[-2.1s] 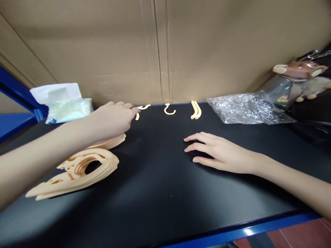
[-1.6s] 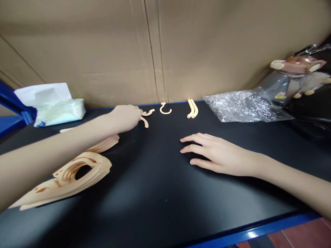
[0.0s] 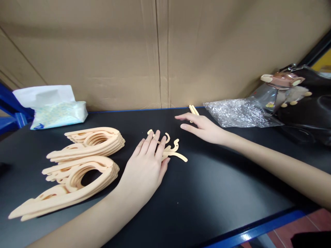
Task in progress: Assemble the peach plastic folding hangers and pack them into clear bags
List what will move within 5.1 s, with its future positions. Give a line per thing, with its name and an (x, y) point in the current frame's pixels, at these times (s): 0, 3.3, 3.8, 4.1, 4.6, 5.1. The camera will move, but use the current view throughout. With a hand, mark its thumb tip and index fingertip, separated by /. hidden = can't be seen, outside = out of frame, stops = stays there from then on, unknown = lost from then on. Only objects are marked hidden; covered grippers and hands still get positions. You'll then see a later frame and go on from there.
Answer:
peach curved hanger arm: (192, 110) (192, 110) (192, 110) (192, 110) (192, 110) (185, 143)
peach curved hanger arm: (195, 110) (195, 110) (195, 110) (195, 110) (195, 110) (188, 141)
left hand: (165, 155)/(164, 138) (168, 157)/(168, 146) stops

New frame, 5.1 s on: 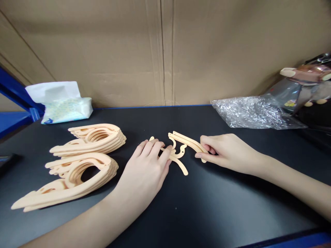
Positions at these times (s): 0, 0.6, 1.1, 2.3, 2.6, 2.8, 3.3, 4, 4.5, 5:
peach plastic hanger hook: (171, 144) (171, 144) (171, 144) (171, 144) (171, 144) (174, 147) (171, 150) (191, 153) (210, 132) (215, 133)
peach curved hanger arm: (188, 143) (192, 136) (193, 136) (190, 135) stops
peach curved hanger arm: (191, 141) (197, 134) (197, 134) (191, 139) stops
small notched peach hanger end piece: (175, 159) (175, 159) (175, 159) (176, 157) (182, 173) (181, 174) (182, 175) (182, 175) (175, 157) (157, 136)
small notched peach hanger end piece: (177, 154) (177, 154) (177, 154) (177, 154) (177, 154) (177, 154) (177, 154) (177, 154) (175, 146) (152, 133)
left hand: (167, 157)/(171, 147) (167, 157)/(174, 148) (168, 158)/(174, 147) (172, 158)/(177, 153) (178, 172)/(184, 173) (176, 167)/(181, 163) (156, 149)/(161, 152) (178, 163)/(179, 169) (171, 158)/(178, 152) (176, 162)/(172, 145)
right hand: (196, 154)/(212, 154) (201, 143)/(216, 149) (197, 144)/(214, 150) (194, 155)/(189, 151) (186, 153)/(182, 151) (183, 152)/(183, 152) (186, 159)/(180, 155) (186, 150)/(199, 167) (204, 120)/(210, 136) (206, 118)/(206, 137)

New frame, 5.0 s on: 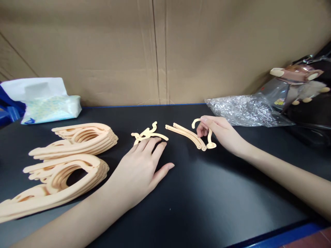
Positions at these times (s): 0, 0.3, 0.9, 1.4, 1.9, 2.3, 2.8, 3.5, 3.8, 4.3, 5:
peach plastic hanger hook: (208, 132) (203, 140) (204, 139) (201, 140) (202, 135) (191, 144) (191, 146) (192, 149) (190, 155) (186, 152) (187, 151)
peach curved hanger arm: (185, 134) (185, 134) (180, 174) (173, 182) (157, 188) (153, 189) (151, 183) (150, 183) (150, 181) (147, 180) (144, 176)
small notched peach hanger end piece: (150, 136) (148, 133) (143, 138) stops
left hand: (170, 162)/(166, 145) (170, 162)/(170, 145) (176, 171)/(179, 165) (164, 172)/(177, 169) (165, 164)/(163, 168) (181, 184)/(175, 187) (177, 175)/(170, 181) (176, 177)/(177, 178) (177, 177)/(175, 187) (177, 176)/(178, 173) (171, 176)/(167, 186)
right hand: (200, 117)/(200, 136) (193, 129)/(191, 142) (193, 128)/(192, 145) (193, 133)/(188, 144) (196, 121)/(201, 135) (185, 134)/(190, 144) (183, 136)/(182, 142) (182, 141)/(184, 146) (181, 145)/(180, 152) (178, 168)/(173, 145) (178, 164)/(183, 152)

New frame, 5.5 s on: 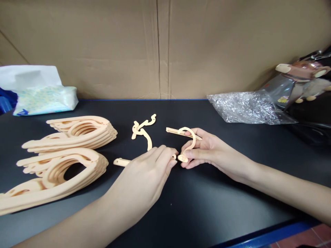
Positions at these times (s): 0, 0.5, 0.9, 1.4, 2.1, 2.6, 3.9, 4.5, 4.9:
peach plastic hanger hook: (193, 142) (192, 143) (190, 144) (195, 145) (169, 131) (163, 126) (166, 136) (168, 136) (169, 136)
peach curved hanger arm: (146, 163) (149, 165) (151, 165) (151, 166) (143, 191) (142, 180) (142, 185) stops
peach curved hanger arm: (186, 134) (186, 134) (186, 134) (186, 134) (189, 135) (194, 135) (197, 164) (197, 166) (196, 167)
left hand: (171, 161)/(174, 167) (174, 164)/(168, 173) (177, 167)/(173, 173) (178, 168)/(176, 175) (171, 155)/(176, 145) (169, 143)/(172, 143) (175, 148)/(178, 152) (175, 152)/(181, 153) (176, 152)/(182, 154)
right hand: (182, 155)/(180, 138) (182, 153)/(180, 137) (181, 159)/(184, 143) (179, 164)/(188, 141) (191, 134)/(191, 130) (193, 129)/(194, 138) (183, 167)/(192, 170) (181, 170)/(196, 174) (180, 169)/(194, 171)

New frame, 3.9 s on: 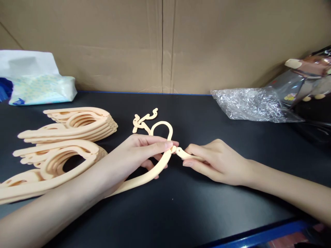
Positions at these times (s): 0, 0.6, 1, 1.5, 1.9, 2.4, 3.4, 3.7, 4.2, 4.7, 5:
peach plastic hanger hook: (169, 130) (171, 130) (172, 129) (175, 133) (179, 134) (180, 130) (180, 127) (181, 115) (192, 109) (194, 113) (194, 115)
peach curved hanger arm: (143, 179) (143, 179) (143, 179) (141, 181) (142, 181) (144, 181) (151, 176) (165, 162) (172, 140) (176, 143) (183, 143)
peach curved hanger arm: (199, 159) (199, 162) (199, 162) (199, 164) (198, 166) (200, 165) (199, 164) (203, 151) (210, 129) (212, 128) (213, 129)
left hand: (178, 142)/(180, 147) (178, 146)/(184, 148) (178, 146)/(184, 148) (179, 154)/(183, 157) (180, 155)/(182, 166) (181, 151)/(186, 152) (181, 149)/(178, 164) (176, 147)/(184, 141) (164, 147)/(170, 141) (167, 154)/(175, 143) (165, 158)/(181, 145)
right hand: (185, 162)/(194, 166) (183, 165)/(198, 169) (182, 164)/(196, 167) (182, 168)/(196, 169) (182, 171)/(194, 171) (184, 170)/(197, 173) (179, 165)/(198, 170) (184, 146)/(196, 159) (195, 128)/(208, 135) (199, 126)/(209, 131) (202, 129)/(212, 132)

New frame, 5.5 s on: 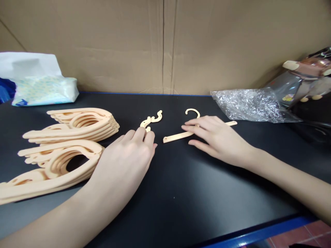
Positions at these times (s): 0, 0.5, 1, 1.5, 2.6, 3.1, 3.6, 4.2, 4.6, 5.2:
peach curved hanger arm: (182, 136) (183, 147) stops
small notched peach hanger end piece: (146, 129) (146, 132) (139, 128) (138, 129) (158, 129) (156, 134) (158, 134) (160, 142) (169, 152) (165, 153)
left hand: (147, 145)/(146, 143) (135, 143)/(141, 140) (126, 143)/(143, 143) (121, 146)/(138, 141) (141, 138)/(155, 123) (161, 138)/(164, 143) (164, 137)/(160, 119) (157, 142)/(159, 145) (170, 153)/(169, 157) (176, 159)/(161, 162)
right hand: (191, 140)/(184, 129) (187, 148)/(182, 146) (187, 148)/(182, 148) (187, 149)/(181, 147) (188, 150)/(182, 148) (188, 149)/(181, 148) (189, 150)/(182, 149) (187, 149)/(183, 148) (185, 152)/(183, 151) (187, 150)/(185, 151)

